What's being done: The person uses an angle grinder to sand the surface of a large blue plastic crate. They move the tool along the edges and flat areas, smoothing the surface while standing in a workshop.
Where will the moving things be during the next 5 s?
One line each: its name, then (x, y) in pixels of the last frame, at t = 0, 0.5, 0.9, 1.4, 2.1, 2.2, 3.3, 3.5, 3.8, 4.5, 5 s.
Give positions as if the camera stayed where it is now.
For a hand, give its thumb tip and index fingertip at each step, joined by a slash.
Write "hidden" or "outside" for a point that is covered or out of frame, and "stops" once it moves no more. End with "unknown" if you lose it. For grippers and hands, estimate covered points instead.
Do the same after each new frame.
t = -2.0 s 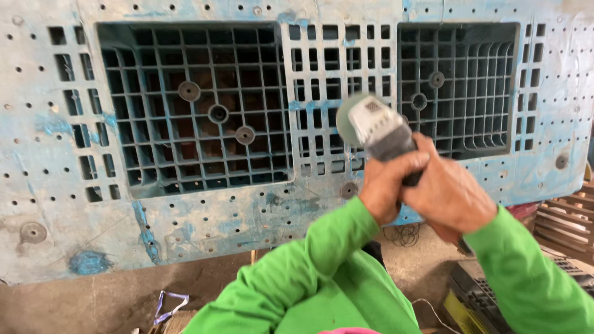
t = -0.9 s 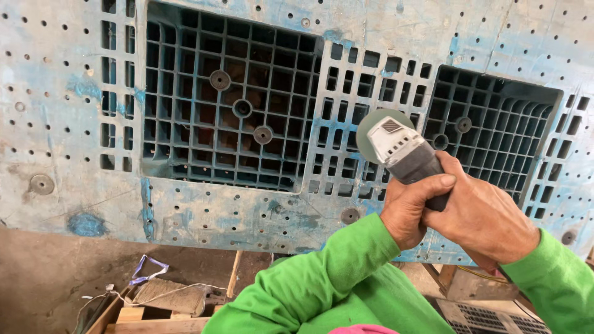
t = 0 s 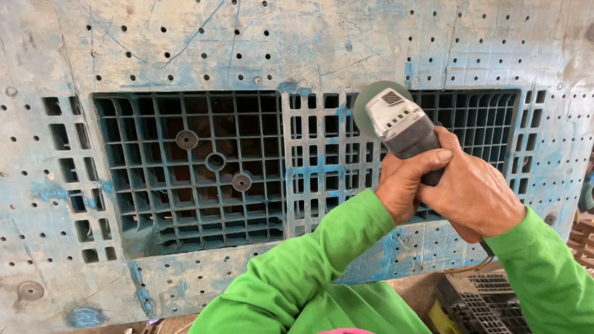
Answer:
angle grinder with green sanding disc: (411, 138) (342, 118) (367, 115) (369, 118) (336, 208) (330, 169) (358, 298) (382, 306) (422, 302) (352, 331) outside
left hand: (442, 155)/(441, 141) (373, 129)/(371, 113) (397, 124)/(398, 111) (403, 131)/(405, 118) (364, 224)/(368, 202) (359, 186)/(368, 172) (387, 321)/(388, 299) (411, 331)/(408, 308) (453, 329)/(449, 306) outside/(371, 329) outside
right hand: (412, 179)/(436, 124) (355, 162)/(363, 102) (378, 157)/(392, 97) (373, 163)/(396, 107) (349, 251)/(358, 201) (350, 224)/(356, 173) outside/(378, 277) outside/(397, 285) outside/(446, 284) outside/(373, 309) outside

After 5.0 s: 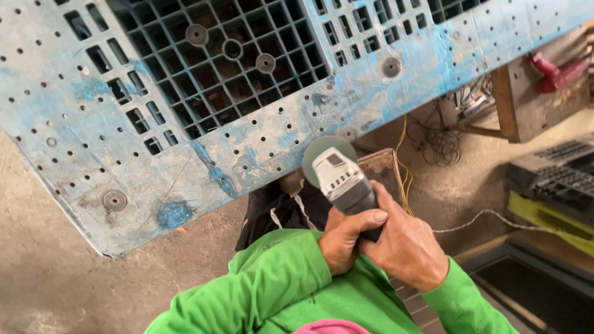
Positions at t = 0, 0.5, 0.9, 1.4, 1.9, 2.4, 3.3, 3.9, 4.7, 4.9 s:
angle grinder with green sanding disc: (354, 197) (395, 167) (418, 139) (395, 121) (334, 143) (254, 221) (314, 213) (262, 223) (228, 206) (221, 184)
left hand: (378, 216)/(379, 197) (419, 190)/(424, 179) (438, 163)/(444, 157) (421, 139)/(422, 128) (351, 165)/(359, 153) (271, 248)/(288, 222) (334, 234)/(340, 218) (271, 255)/(284, 238) (245, 218)/(257, 197) (239, 203)/(256, 187)
right hand: (358, 237)/(375, 176) (392, 211)/(419, 160) (409, 184)/(446, 138) (389, 164)/(417, 117) (325, 186)/(358, 136) (254, 266)/(287, 205) (310, 251)/(339, 197) (253, 271)/(287, 215) (235, 248)/(257, 188) (232, 232)/(254, 168)

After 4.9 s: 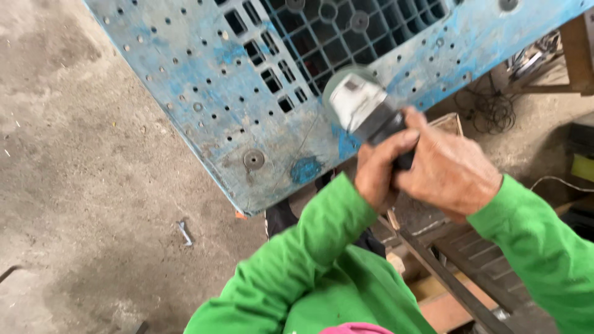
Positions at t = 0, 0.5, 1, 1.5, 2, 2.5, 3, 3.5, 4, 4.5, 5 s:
angle grinder with green sanding disc: (379, 124) (372, 109) (342, 206) (347, 211) (353, 217) (341, 218) (304, 186) (354, 115) (342, 137) (289, 208) (258, 206)
left hand: (410, 135)/(414, 123) (402, 126)/(406, 116) (369, 223)/(372, 198) (376, 226)/(378, 202) (373, 238)/(372, 218) (366, 235)/(366, 212) (329, 196)/(331, 177) (379, 131)/(386, 117) (370, 143)/(374, 126) (313, 219)/(314, 197) (279, 210)/(279, 182)
right hand: (398, 168)/(411, 103) (389, 162)/(403, 99) (363, 246)/(363, 175) (360, 252)/(373, 185) (352, 258)/(371, 197) (353, 260)/(366, 195) (323, 228)/(324, 159) (373, 164)/(385, 103) (357, 177)/(372, 113) (311, 244)/(306, 173) (285, 239)/(266, 172)

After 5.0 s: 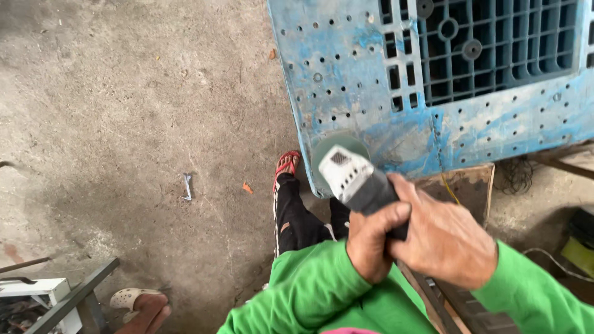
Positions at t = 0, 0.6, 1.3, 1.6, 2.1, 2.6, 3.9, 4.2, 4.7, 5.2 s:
angle grinder with green sanding disc: (368, 192) (360, 143) (369, 107) (377, 201) (366, 171) (400, 221) (438, 182) (417, 189) (424, 226) (467, 185)
left hand: (403, 203)/(398, 177) (397, 149)/(397, 132) (406, 112)/(409, 99) (412, 207)/(408, 176) (399, 182)/(391, 152) (433, 245)/(432, 217) (468, 210)/(471, 202) (445, 213)/(447, 201) (452, 255)/(450, 231) (505, 205)/(504, 191)
right hand: (388, 232)/(385, 162) (379, 189)/(380, 126) (401, 156)/(395, 94) (414, 225)/(380, 164) (407, 203)/(382, 146) (417, 265)/(423, 197) (442, 233)/(471, 181) (426, 236)/(453, 181) (428, 268)/(457, 211) (465, 224)/(498, 175)

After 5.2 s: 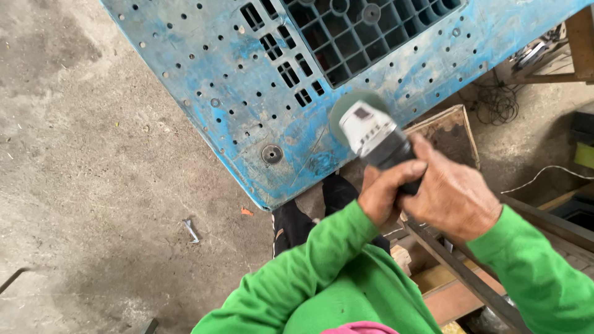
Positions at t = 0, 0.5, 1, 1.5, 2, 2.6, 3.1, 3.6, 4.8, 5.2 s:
angle grinder with green sanding disc: (386, 151) (356, 161) (493, 42) (443, 118) (440, 123) (319, 196) (311, 148) (358, 130) (290, 225) (319, 199)
left hand: (420, 160)/(422, 144) (387, 178)/(398, 159) (528, 57)/(527, 53) (478, 133)/(482, 124) (469, 144)/(468, 137) (348, 216)/(357, 203) (343, 154)/(352, 142) (385, 152)/(392, 142) (302, 250)/(295, 241) (327, 226)/(319, 215)
right hand: (397, 190)/(412, 130) (379, 206)/(386, 140) (500, 94)/(536, 32) (467, 163)/(476, 103) (453, 173)/(474, 109) (337, 244)/(344, 178) (337, 186)/(345, 123) (371, 184)/(392, 124) (267, 252)/(268, 233) (292, 223)/(296, 207)

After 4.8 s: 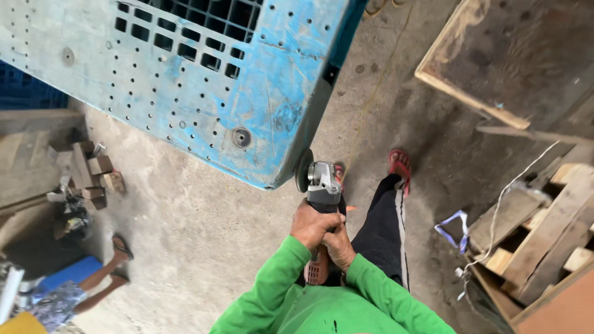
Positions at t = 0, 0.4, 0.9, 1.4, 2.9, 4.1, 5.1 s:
angle grinder with green sanding disc: (323, 199) (337, 158) (333, 163) (334, 165) (322, 210) (310, 227) (323, 198)
left hand: (339, 217)/(333, 212) (352, 180)/(344, 174) (351, 186)/(347, 173) (351, 184)/(350, 179) (337, 226)/(333, 214) (327, 249)/(322, 227) (336, 218)/(334, 210)
right hand: (315, 234)/(314, 216) (325, 196)/(326, 179) (323, 205)/(334, 175) (322, 198)/(322, 186) (310, 240)/(319, 207) (300, 261)/(316, 220) (316, 233)/(322, 208)

